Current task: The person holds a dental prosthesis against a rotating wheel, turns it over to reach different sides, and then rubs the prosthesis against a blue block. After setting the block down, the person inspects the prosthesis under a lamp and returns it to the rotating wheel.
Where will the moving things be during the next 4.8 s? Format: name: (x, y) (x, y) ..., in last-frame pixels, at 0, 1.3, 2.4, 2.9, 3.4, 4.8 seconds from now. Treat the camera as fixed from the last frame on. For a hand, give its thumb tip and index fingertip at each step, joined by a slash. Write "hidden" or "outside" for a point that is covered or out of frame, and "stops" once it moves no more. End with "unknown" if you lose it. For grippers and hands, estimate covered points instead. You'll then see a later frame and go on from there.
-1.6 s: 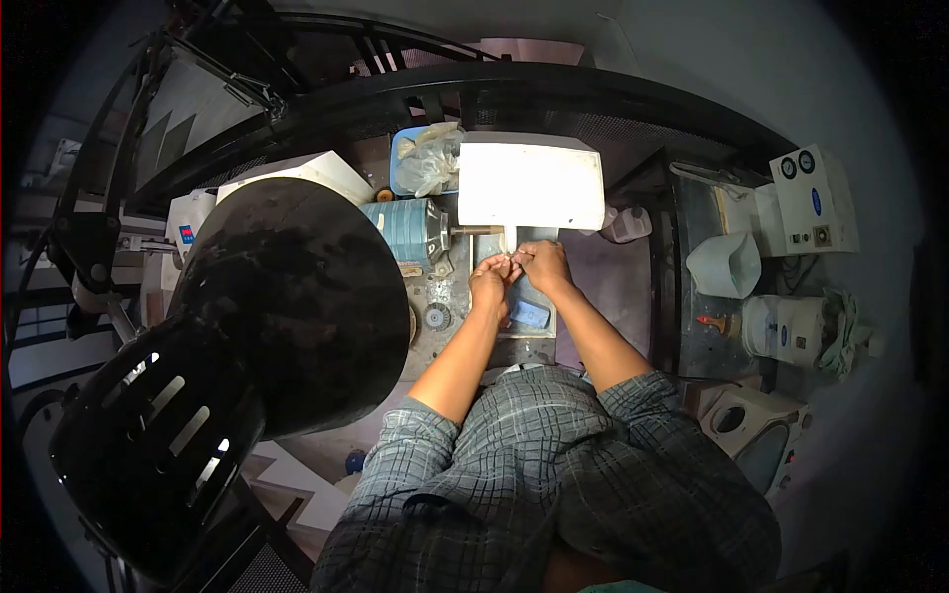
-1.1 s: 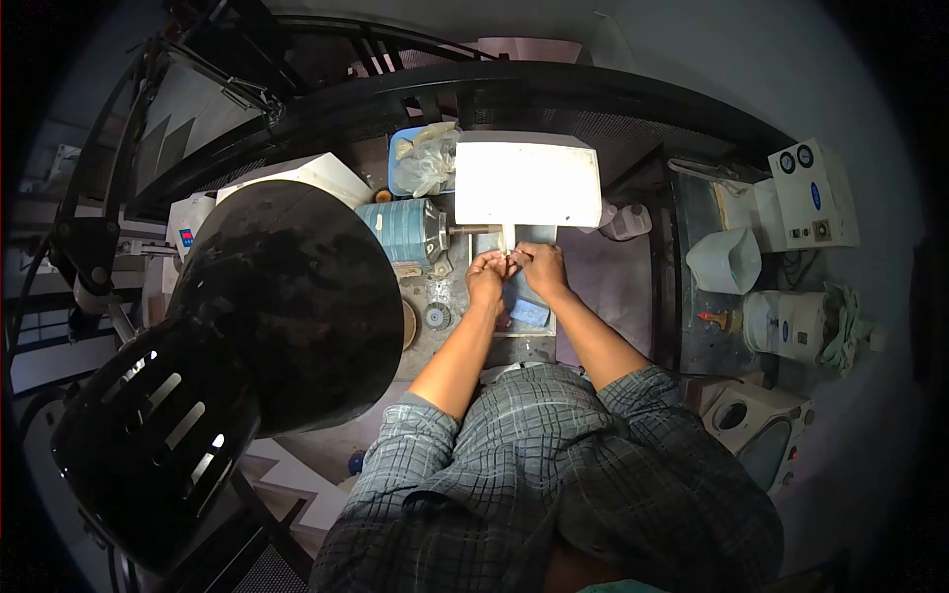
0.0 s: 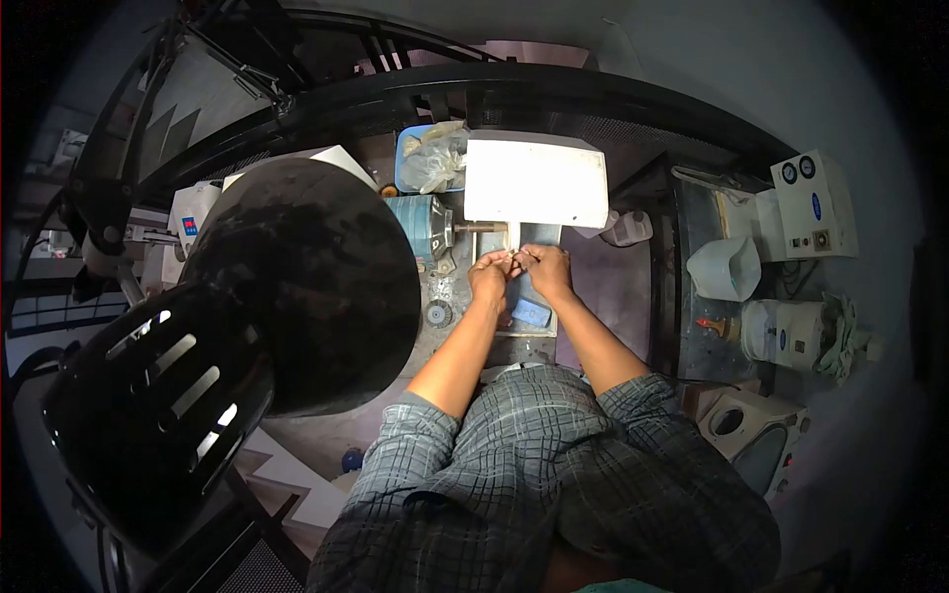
pink and white dental prosthesis: (515, 256) (517, 343) (475, 314) (512, 257) stops
left hand: (507, 249)/(506, 246) (509, 342)/(508, 334) (466, 316)/(466, 309) (509, 245)/(512, 248) (501, 242)/(505, 244) (496, 251)/(503, 249)
right hand: (521, 249)/(522, 248) (538, 342)/(543, 328) (488, 319)/(486, 301) (515, 255)/(513, 260) (508, 250)/(509, 260) (510, 248)/(509, 258)

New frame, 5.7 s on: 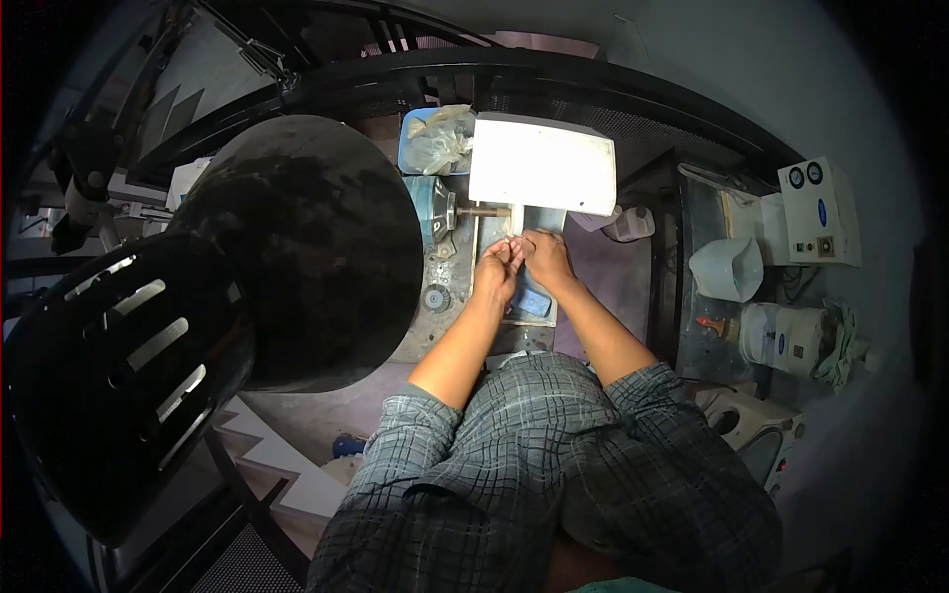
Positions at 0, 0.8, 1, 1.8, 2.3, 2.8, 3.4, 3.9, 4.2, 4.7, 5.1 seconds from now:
pink and white dental prosthesis: (515, 242) (520, 241) (520, 242) (514, 245) (515, 243) (449, 251) (413, 270) (427, 280) (483, 280) (502, 292) (506, 284)
left hand: (507, 237)/(509, 235) (515, 240)/(516, 234) (516, 239)/(516, 235) (504, 234)/(506, 233) (505, 237)/(507, 234) (429, 249)/(430, 240) (405, 272)/(400, 261) (416, 286)/(416, 268) (463, 281)/(465, 270) (494, 299)/(490, 273) (497, 290)/(494, 281)
right hand: (525, 234)/(528, 239) (527, 231)/(530, 236) (529, 232)/(529, 237) (520, 239)/(521, 239) (517, 238)/(518, 240) (528, 301)/(531, 273) (528, 308)/(526, 283) (521, 301)/(523, 278) (502, 298)/(498, 270) (514, 299)/(511, 281) (517, 298)/(514, 268)

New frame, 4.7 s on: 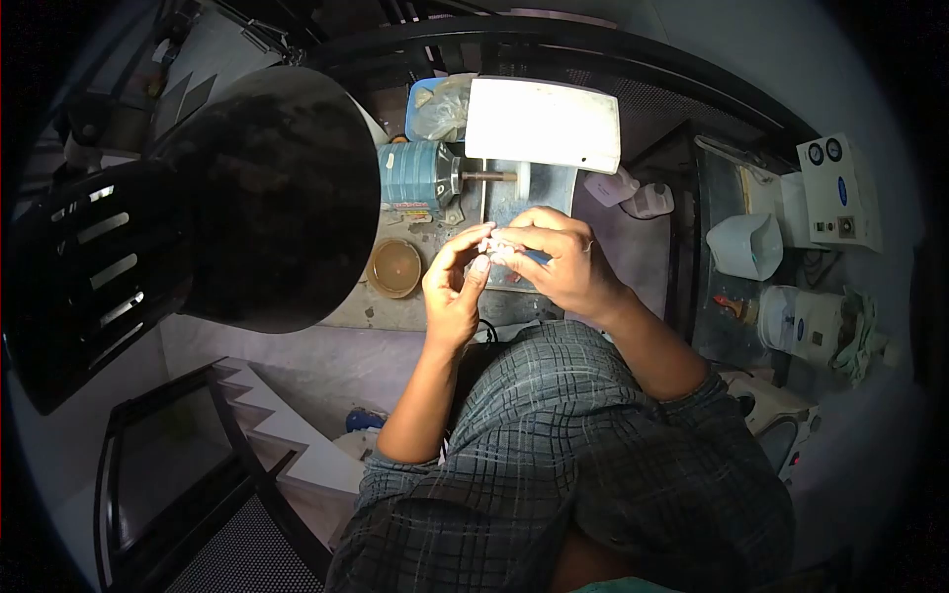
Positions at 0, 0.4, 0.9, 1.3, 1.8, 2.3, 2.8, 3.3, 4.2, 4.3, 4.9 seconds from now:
pink and white dental prosthesis: (497, 248) (504, 242) (486, 233) (491, 242) (511, 224) (503, 225) (510, 217) (522, 208) stops
blue polishing compound block: hidden hidden (528, 264) (520, 218) (519, 206) (511, 205) (525, 229) (529, 237) stops
left hand: (489, 255)/(485, 229) (495, 248)/(491, 239) (479, 242)/(472, 234) (485, 233)/(495, 239) (504, 217)/(510, 221) (496, 217)/(502, 219) (506, 213)/(509, 213) (520, 203)/(519, 203) stops
right hand: (508, 253)/(505, 236) (515, 256)/(513, 225) (535, 276)/(536, 253) (515, 230)/(535, 219) (512, 213)/(538, 215) (505, 211)/(535, 212) (520, 234)/(530, 218) (529, 202)/(530, 200) stops

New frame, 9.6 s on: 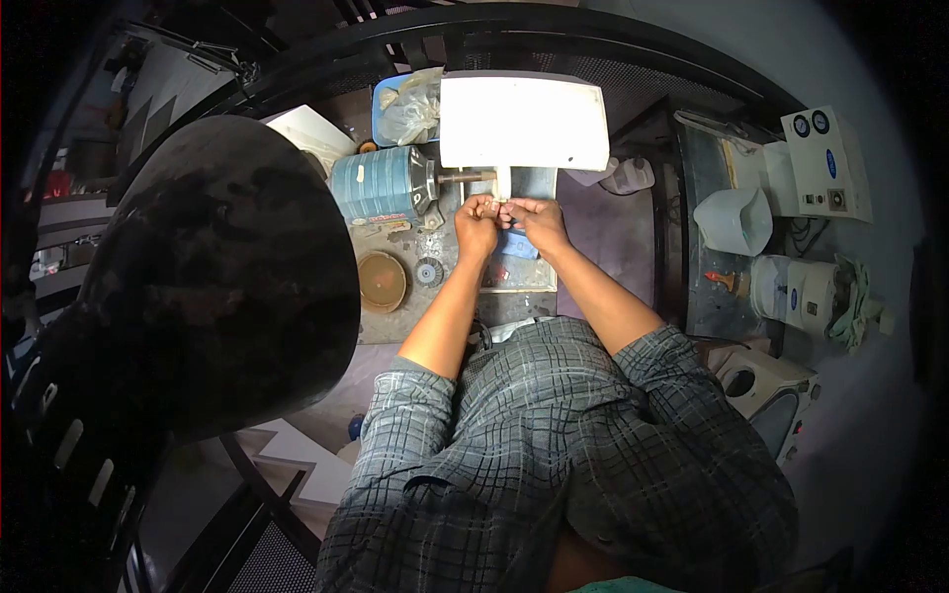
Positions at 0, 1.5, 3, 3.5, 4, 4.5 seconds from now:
left hand: (497, 197)/(497, 196) (481, 221)/(483, 210) (501, 199)/(502, 204) (497, 197)/(491, 197) (498, 197)/(491, 198) (491, 197)/(491, 199)
right hand: (507, 200)/(505, 200) (504, 222)/(500, 215) (512, 201)/(513, 199) (511, 202)/(510, 202) stops

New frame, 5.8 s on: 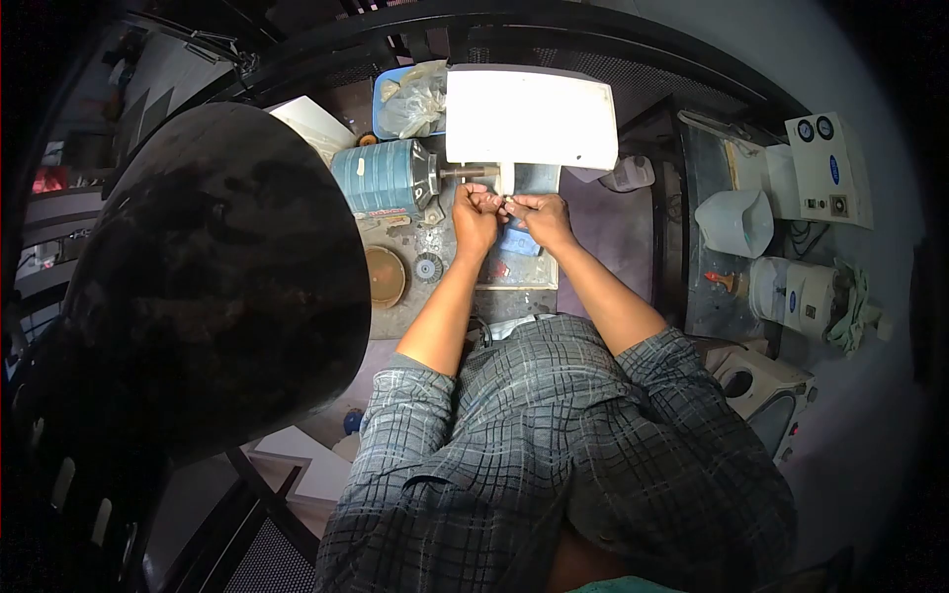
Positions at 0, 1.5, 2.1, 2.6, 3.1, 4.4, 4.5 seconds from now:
left hand: (497, 192)/(486, 185) (508, 198)/(513, 197) (506, 201)/(506, 198) (499, 198)/(501, 198) (496, 197)/(495, 198) (497, 199)/(494, 202) (486, 204)/(484, 204)

